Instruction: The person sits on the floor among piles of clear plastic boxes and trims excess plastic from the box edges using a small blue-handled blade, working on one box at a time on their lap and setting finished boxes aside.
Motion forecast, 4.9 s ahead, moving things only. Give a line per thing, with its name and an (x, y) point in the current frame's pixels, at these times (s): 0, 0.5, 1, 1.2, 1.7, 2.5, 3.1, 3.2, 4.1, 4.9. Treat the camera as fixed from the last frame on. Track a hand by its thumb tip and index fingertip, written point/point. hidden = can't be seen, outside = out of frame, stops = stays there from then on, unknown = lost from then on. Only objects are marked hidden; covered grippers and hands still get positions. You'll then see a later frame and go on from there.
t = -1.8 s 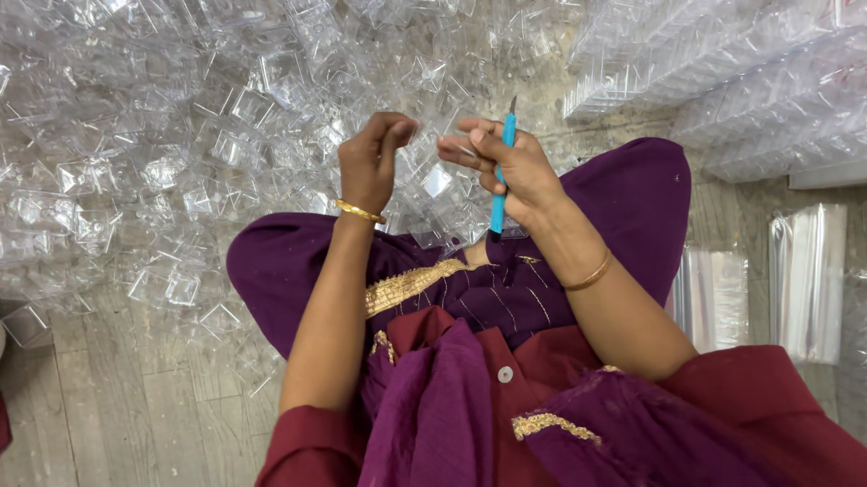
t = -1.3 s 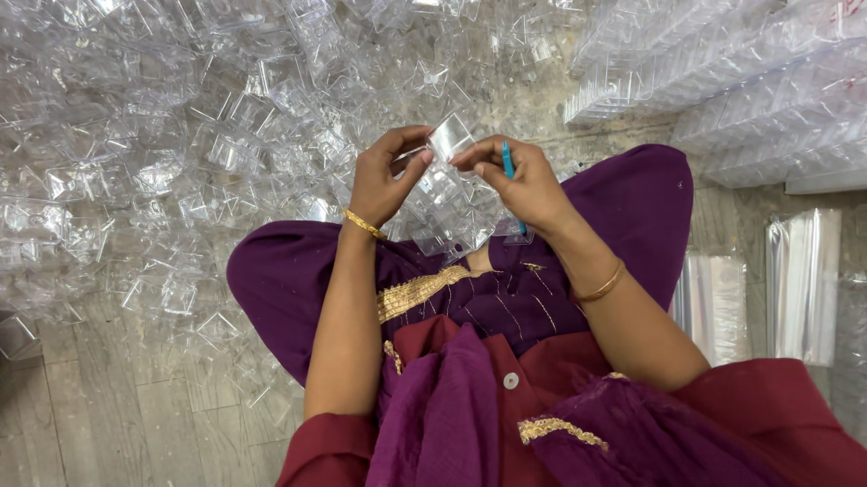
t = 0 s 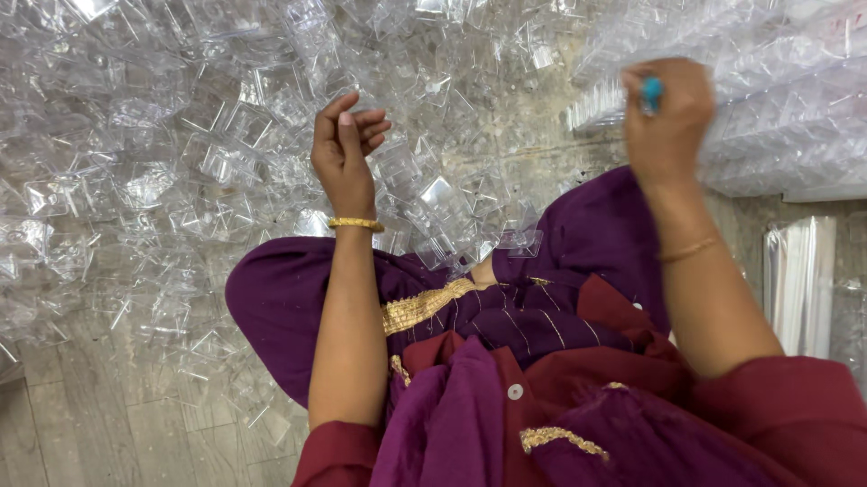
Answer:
blue-handled blade: (652, 95) (454, 83) (474, 150) (486, 172) (476, 185) (467, 189) (471, 154) (472, 151) (462, 144) (468, 133)
clear plastic box: hidden (446, 93) (422, 143) (415, 149) (418, 161) (414, 171) (406, 129) (420, 130) (419, 145) (417, 136)
left hand: (343, 114)/(354, 97) (354, 119)/(364, 106) (380, 124)/(385, 90) (378, 123)/(381, 96) (409, 153)/(411, 126) (424, 162)/(426, 137) (369, 124)/(382, 105) (388, 137)/(396, 119) (409, 152)/(413, 150) (399, 151)/(412, 142)
right hand: (625, 84)/(635, 82) (446, 102)/(456, 60) (429, 177)/(444, 118) (445, 163)/(442, 135) (444, 198)/(481, 201) (438, 211)/(473, 199) (416, 168)/(429, 84) (420, 162)/(436, 74) (414, 182)/(419, 99) (418, 178)/(417, 92)

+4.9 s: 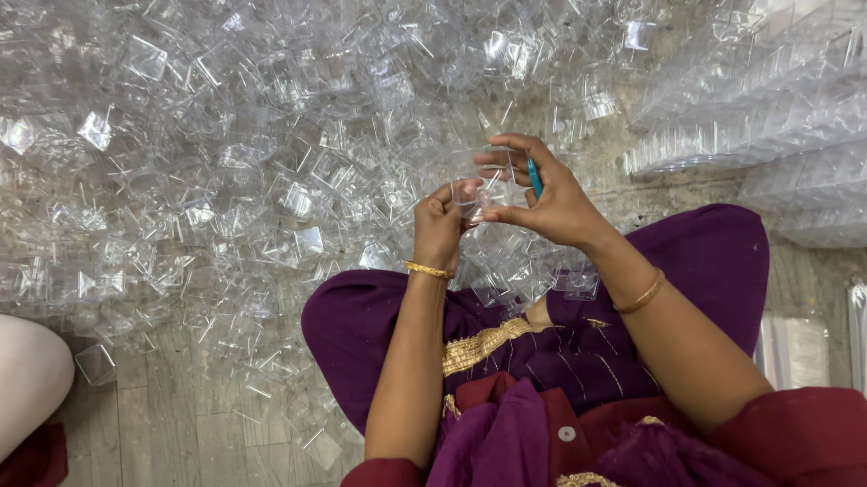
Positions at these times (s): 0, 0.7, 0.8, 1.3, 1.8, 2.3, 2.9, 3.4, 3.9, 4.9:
blue-handled blade: (536, 184) (535, 190) (534, 191) (550, 196) (538, 180) (555, 188) (561, 198) (596, 178) (735, 130) (586, 224)
clear plastic box: (482, 183) (483, 187) (483, 194) (486, 185) (498, 188) (487, 182) (494, 190) (569, 180) hidden hidden
left hand: (462, 194)/(474, 186) (450, 177)/(457, 192) (456, 188)/(464, 187) (465, 187)/(461, 167) (471, 194)/(476, 184) (442, 177)/(449, 171) (452, 181)/(475, 174) (438, 182)/(454, 182) (418, 178)/(439, 191) (498, 208)/(491, 171)
right hand: (485, 224)/(489, 146) (488, 219)/(493, 142) (488, 218)/(491, 142) (501, 188)/(514, 145) (501, 224)/(499, 153) (509, 217)/(504, 158) (514, 197)/(516, 162) (547, 204)/(572, 140) (709, 161)/(731, 87) (543, 216)/(530, 188)

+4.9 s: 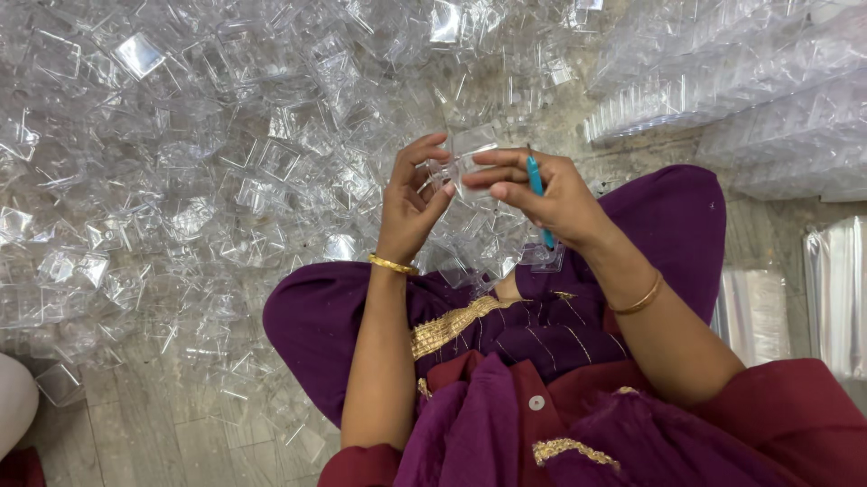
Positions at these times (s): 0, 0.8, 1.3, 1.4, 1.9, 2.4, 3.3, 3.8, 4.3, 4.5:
blue-handled blade: (539, 196) (542, 185) (540, 171) (538, 173) (531, 182) (533, 196) (756, 127) (717, 92) (703, 105) (538, 120)
clear plastic box: (463, 162) (463, 175) (466, 169) (469, 162) (458, 155) (456, 169) (726, 104) (685, 92) hidden hidden
left hand: (452, 187)/(441, 149) (452, 194)/(446, 159) (459, 196)/(453, 161) (455, 188)/(446, 150) (443, 187)/(432, 151) (411, 177)/(408, 172) (371, 171)/(375, 157) (363, 170)/(369, 158) (369, 167)/(374, 155) (372, 169)/(378, 160)
right hand: (496, 192)/(482, 163) (497, 191)/(491, 165) (503, 176)/(492, 165) (501, 175)/(495, 165) (493, 162)/(495, 175) (496, 166)/(485, 168) (754, 118)/(738, 94) (724, 93)/(704, 91) (683, 93)/(673, 78) (536, 129)/(536, 96)

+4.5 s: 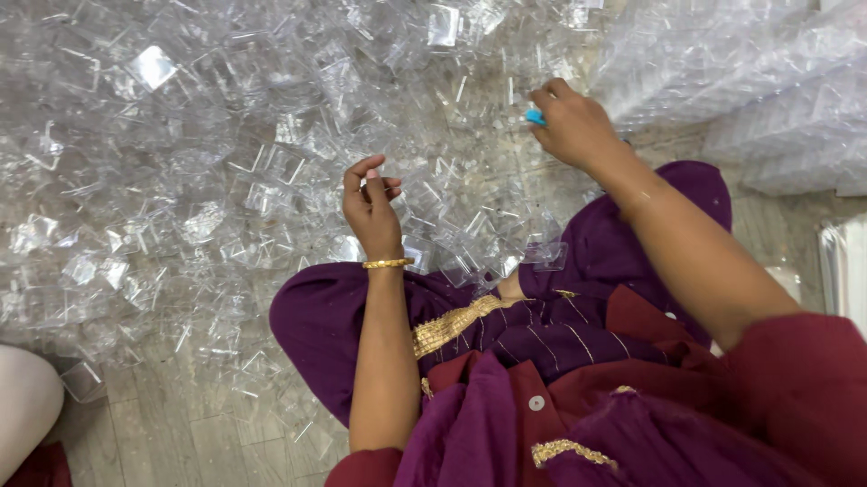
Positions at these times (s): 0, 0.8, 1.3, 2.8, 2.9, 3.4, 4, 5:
blue-handled blade: (536, 118) (518, 199) (509, 192) hidden hidden (528, 185) (505, 192) (506, 193)
clear plastic box: (526, 92) (454, 175) (448, 177) (424, 188) (424, 188) (462, 178) (466, 191) (469, 191)
left hand: (372, 170)/(378, 161) (410, 171)/(421, 142) (428, 191)/(429, 145) (399, 198)/(405, 153) (399, 198)/(398, 152) (416, 184)/(424, 151) (433, 173)/(436, 174) (446, 189)/(441, 167)
right hand: (535, 127)/(533, 94) (470, 216)/(485, 140) (466, 203)/(479, 147) (452, 211)/(476, 225) (455, 206)/(479, 227) (483, 208)/(484, 142) (468, 226)/(465, 150) (480, 229)/(474, 158)

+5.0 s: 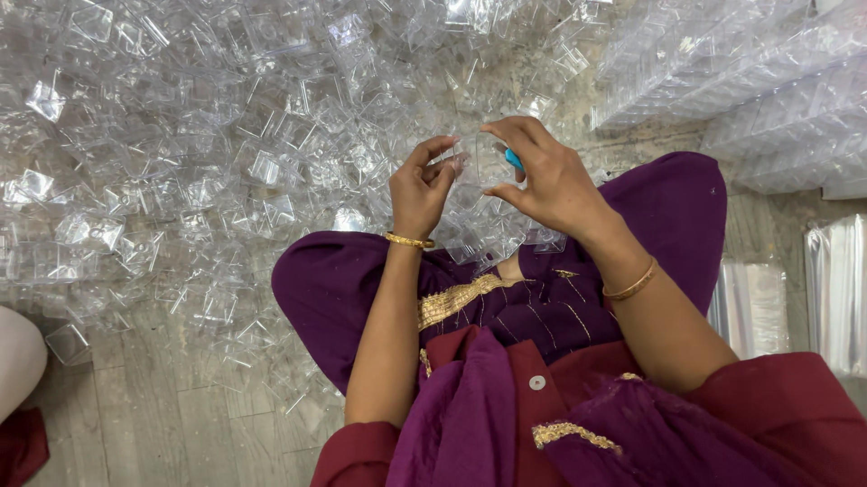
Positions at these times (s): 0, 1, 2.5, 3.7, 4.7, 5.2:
blue-handled blade: (515, 161) (523, 167) (563, 169) (542, 200) (514, 182) (499, 182)
clear plastic box: (477, 162) (492, 174) (508, 170) (480, 167) (459, 166) (451, 169)
left hand: (453, 163)/(449, 141) (470, 178)/(467, 167) (468, 182)/(473, 182) (461, 162)/(456, 141) (437, 151)/(451, 147) (439, 155)/(440, 152)
right hand: (487, 198)/(486, 125) (510, 200)/(501, 143) (516, 194)/(523, 135) (502, 186)/(491, 165) (475, 186)/(470, 155) (465, 198)/(460, 159)

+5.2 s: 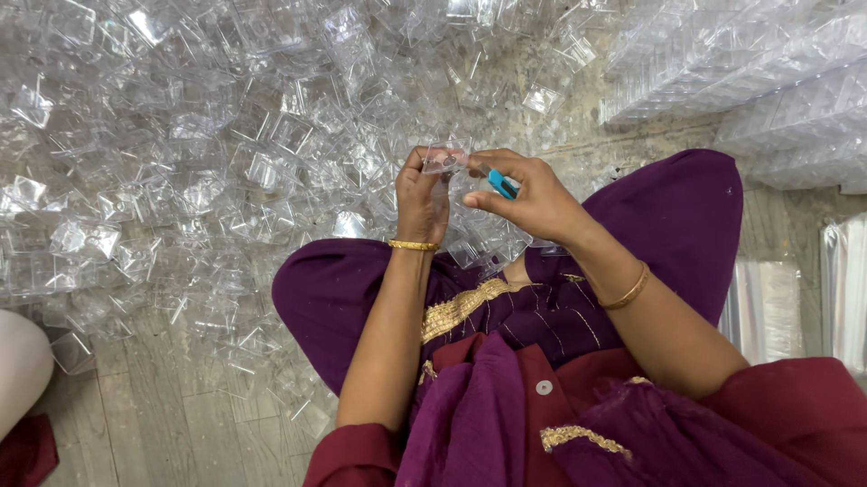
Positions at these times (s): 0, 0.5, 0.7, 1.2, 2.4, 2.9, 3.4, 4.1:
blue-handled blade: (504, 187) (517, 185) (539, 199) (544, 197) (587, 149) (731, 118) (753, 34) (555, 134)
clear plastic box: (454, 173) (459, 175) (473, 171) (486, 175) (551, 145) (689, 94) hidden hidden
left hand: (440, 158)/(442, 155) (441, 157)/(443, 161) (424, 146)/(430, 149) (449, 153)/(446, 148) (463, 173)/(461, 175) (422, 158)/(429, 165) (428, 152)/(440, 171) (443, 146)/(450, 128)
right hand: (468, 204)/(463, 162) (476, 194)/(470, 164) (506, 158)/(484, 150) (513, 148)/(481, 156) (566, 131)/(567, 132) (710, 87)/(716, 60) (726, 42)/(731, 22) (523, 140)/(541, 93)

